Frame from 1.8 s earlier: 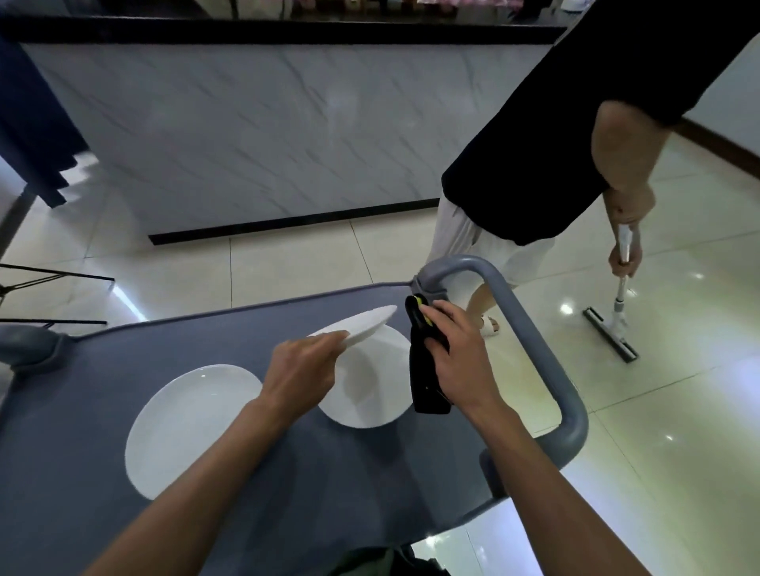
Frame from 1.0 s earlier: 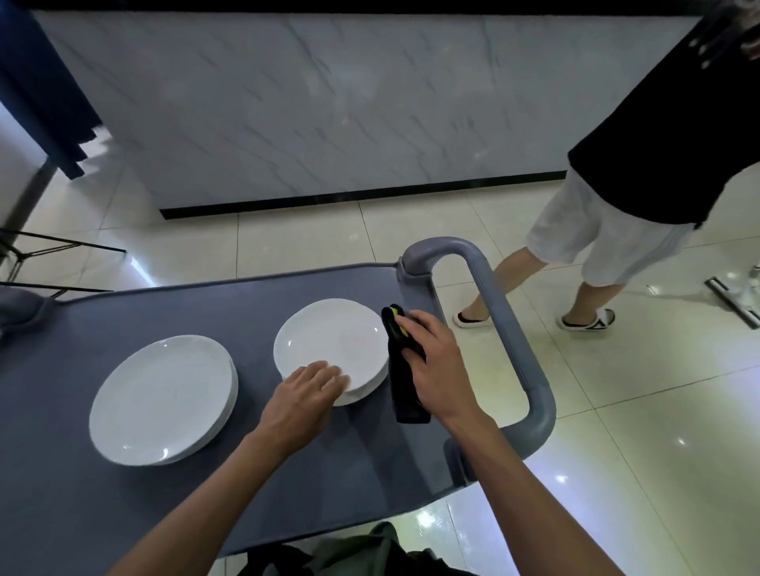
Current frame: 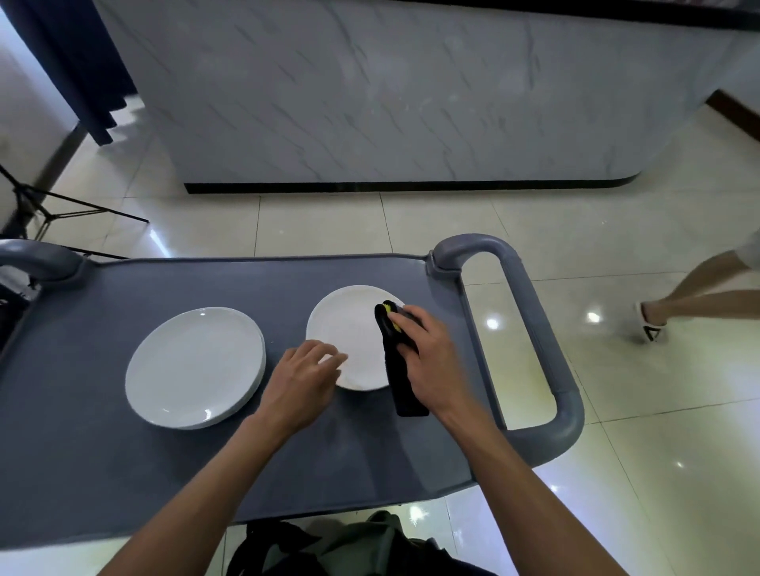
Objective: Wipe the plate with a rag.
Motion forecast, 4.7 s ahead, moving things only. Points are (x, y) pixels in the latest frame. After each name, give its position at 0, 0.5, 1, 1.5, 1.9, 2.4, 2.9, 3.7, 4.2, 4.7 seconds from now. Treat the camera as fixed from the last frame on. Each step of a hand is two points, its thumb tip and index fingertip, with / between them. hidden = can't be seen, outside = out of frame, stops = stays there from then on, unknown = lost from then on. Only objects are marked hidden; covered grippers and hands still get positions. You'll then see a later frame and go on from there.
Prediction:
black and yellow rag: (399, 361) (259, 352) (168, 355) (177, 369) (176, 366) (171, 369) (173, 356) (311, 321) (336, 332) (360, 273)
white round plate: (195, 366) (195, 366) (187, 371) (199, 365) (199, 363) (198, 366) (212, 357) (281, 304) (325, 291) (341, 297)
left hand: (330, 378)/(340, 360) (182, 375)/(183, 354) (136, 379)/(124, 375) (147, 374)/(131, 374) (145, 374)/(141, 369) (141, 382)/(156, 357) (159, 376)/(171, 344) (245, 337)/(244, 308) (286, 327)/(290, 298) (300, 326)/(303, 294)
right hand: (406, 346)/(394, 313) (268, 335)/(245, 305) (175, 338)/(153, 309) (186, 362)/(168, 335) (187, 368)/(173, 333) (191, 368)/(169, 340) (185, 363)/(161, 335) (332, 325)/(307, 287) (350, 334)/(326, 300) (376, 280)/(358, 244)

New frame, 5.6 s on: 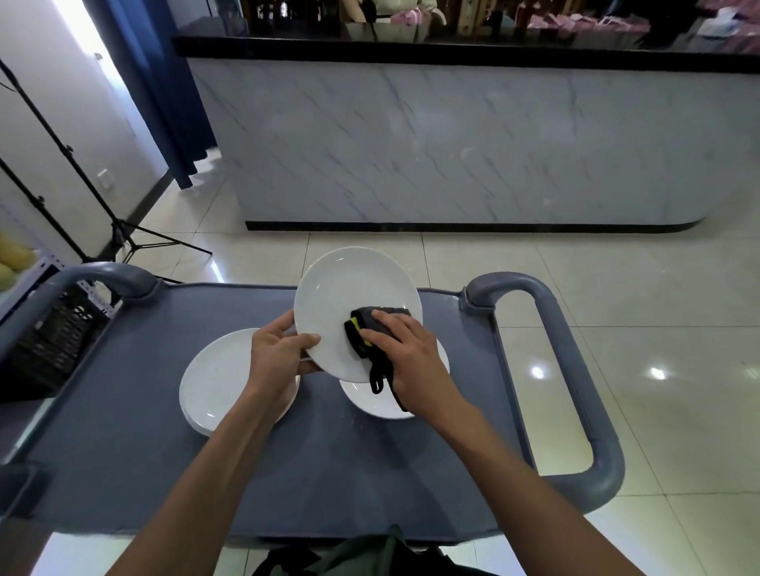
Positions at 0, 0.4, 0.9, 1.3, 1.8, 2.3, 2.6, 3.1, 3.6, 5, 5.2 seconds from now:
black and yellow rag: (373, 344) (350, 326) (369, 285) (392, 291) (399, 311) (406, 319) (416, 317) (419, 324) (418, 357) (383, 317) (373, 302)
white round plate: (357, 312) (372, 315) (360, 330) (353, 306) (344, 293) (351, 296) (361, 301) (361, 314) (364, 330) (376, 319) (379, 316)
left hand: (317, 341)/(321, 308) (330, 342)/(340, 311) (322, 353)/(327, 319) (315, 337)/(312, 306) (306, 330)/(304, 298) (308, 325)/(309, 303) (298, 305)/(325, 315) (315, 303)/(344, 344) (323, 325)/(328, 325) (355, 314)/(362, 301) (361, 310)/(369, 296)
right hand: (396, 363)/(366, 330) (363, 341)/(344, 306) (383, 281)/(371, 247) (403, 280)/(404, 245) (408, 293)/(421, 257) (411, 299)/(423, 261) (423, 302)/(432, 262) (427, 309)/(427, 286) (429, 349)/(417, 326) (395, 310)/(384, 277) (387, 307)/(373, 273)

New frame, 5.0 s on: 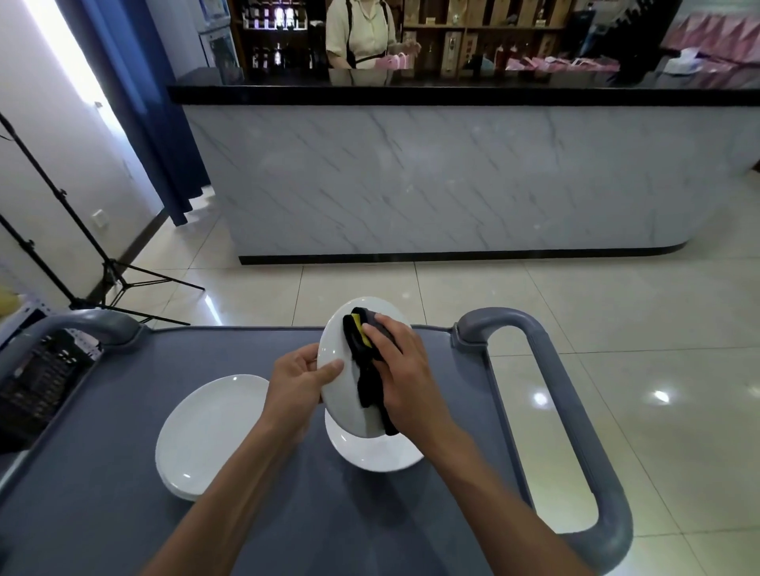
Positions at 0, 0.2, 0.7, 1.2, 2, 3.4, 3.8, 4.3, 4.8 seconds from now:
black and yellow rag: (367, 366) (356, 350) (370, 327) (396, 341) (343, 371) (389, 340) (346, 352) (406, 368) (457, 392)
white round plate: (361, 367) (363, 365) (358, 357) (353, 348) (338, 326) (359, 368) (349, 377) (360, 370) (383, 370)
left hand: (339, 363)/(345, 349) (344, 359)/(352, 344) (335, 356)/(342, 339) (317, 347)/(321, 330) (305, 334)/(311, 323) (325, 360)/(332, 344) (325, 363)/(331, 350) (338, 366)/(342, 352) (364, 392)/(378, 387)
right hand: (379, 357)/(368, 323) (371, 356)/(356, 320) (382, 319)/(366, 287) (409, 318)/(399, 288) (355, 366)/(339, 333) (403, 323)/(385, 296) (366, 362)/(341, 326) (425, 357)/(406, 328) (474, 375)/(462, 348)

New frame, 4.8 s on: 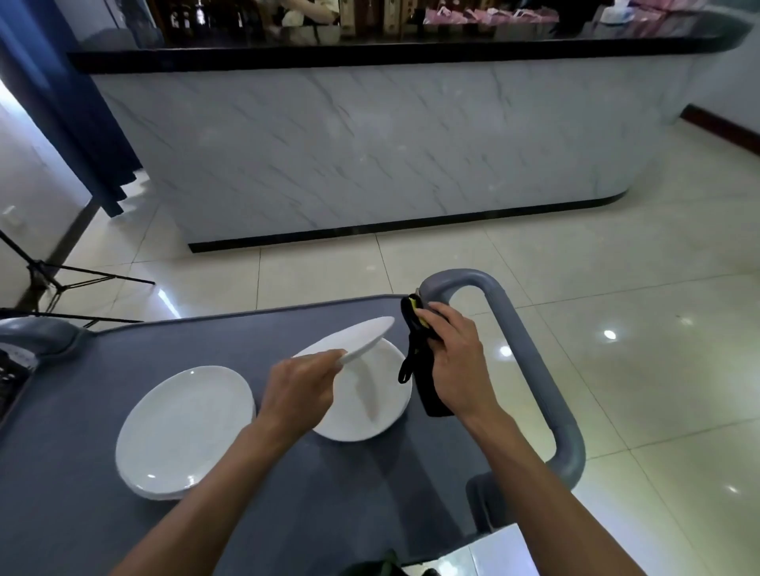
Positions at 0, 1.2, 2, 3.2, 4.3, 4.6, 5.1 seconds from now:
black and yellow rag: (420, 355) (403, 390) (350, 393) (169, 431) (168, 426) (155, 426) (155, 370)
white round plate: (347, 343) (343, 382) stops
white round plate: (185, 429) (185, 429) (185, 429) (166, 426) (154, 423) (154, 424) (141, 409)
left hand: (329, 367)/(343, 360) (340, 437)/(355, 420) (317, 428)/(320, 425) (142, 447)/(125, 443) (132, 442)/(142, 416) (135, 446)/(149, 417) (130, 430)/(138, 398)
right hand: (435, 337)/(422, 312) (417, 377)/(403, 350) (366, 378)/(345, 353) (182, 421)/(163, 400) (190, 427)/(169, 395) (179, 441)/(150, 410) (174, 374)/(151, 346)

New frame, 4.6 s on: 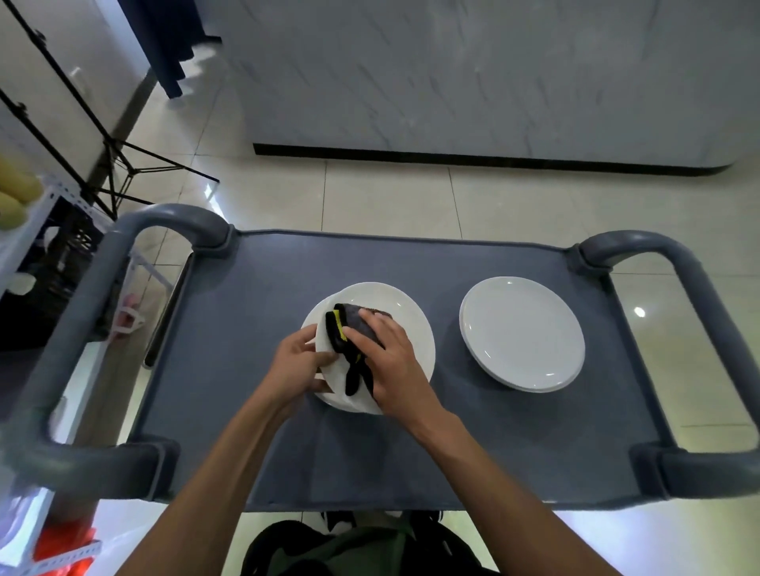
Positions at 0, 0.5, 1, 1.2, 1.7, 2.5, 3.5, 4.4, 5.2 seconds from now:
black and yellow rag: (351, 344) (371, 291) (419, 296) (400, 319) (399, 328) (384, 265) (375, 307) (412, 251) (442, 285)
white round plate: (375, 346) (385, 331) (386, 298) (392, 286) (393, 277) (394, 301) (384, 275) (380, 288) (373, 280)
left hand: (333, 360)/(346, 334) (340, 345)/(352, 316) (344, 319)/(347, 289) (350, 310)/(353, 279) (350, 297)/(354, 271) (354, 309)/(364, 282) (341, 289)/(349, 268) (331, 301)/(336, 271) (326, 290)/(331, 262)
right hand: (373, 362)/(348, 327) (390, 298)/(369, 265) (441, 302)/(429, 259) (424, 330)/(414, 284) (423, 338)/(403, 305) (406, 277)/(388, 242) (396, 318)/(375, 288) (427, 234)/(430, 195) (438, 269)/(452, 222)

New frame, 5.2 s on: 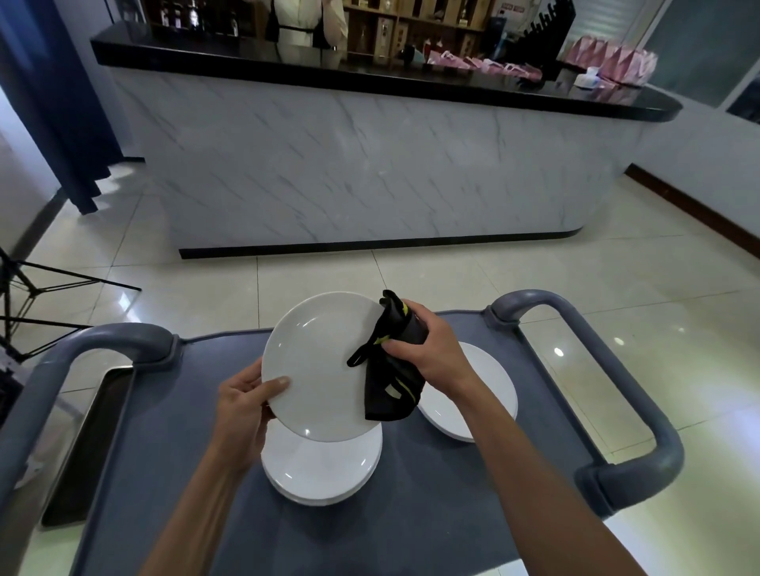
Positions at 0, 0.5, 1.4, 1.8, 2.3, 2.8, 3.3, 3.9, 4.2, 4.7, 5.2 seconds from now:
black and yellow rag: (391, 360) (391, 361) (378, 393) (382, 410) (368, 401) (340, 391) (353, 363) (376, 354) (356, 370) (310, 395) (367, 387)
white round plate: (331, 366) (335, 365) (329, 389) (336, 370) (335, 380) (346, 387) (341, 384) (321, 352) (307, 339) (304, 334) (315, 339)
left hand: (288, 383)/(290, 356) (292, 387)/(300, 369) (306, 382)/(322, 392) (295, 383)/(307, 376) (304, 386)/(310, 376) (320, 389)/(327, 376) (320, 389)/(322, 371) (278, 370)/(285, 357) (270, 361)/(273, 343) stops
right hand: (385, 346)/(389, 307) (387, 346)/(391, 310) (381, 387)/(377, 368) (396, 411)/(382, 383) (370, 392)/(367, 354) (347, 384)/(332, 358) (360, 344)/(340, 319) (382, 326)/(379, 298) (364, 347)/(356, 316) (317, 394)/(305, 365) (378, 368)/(368, 338)

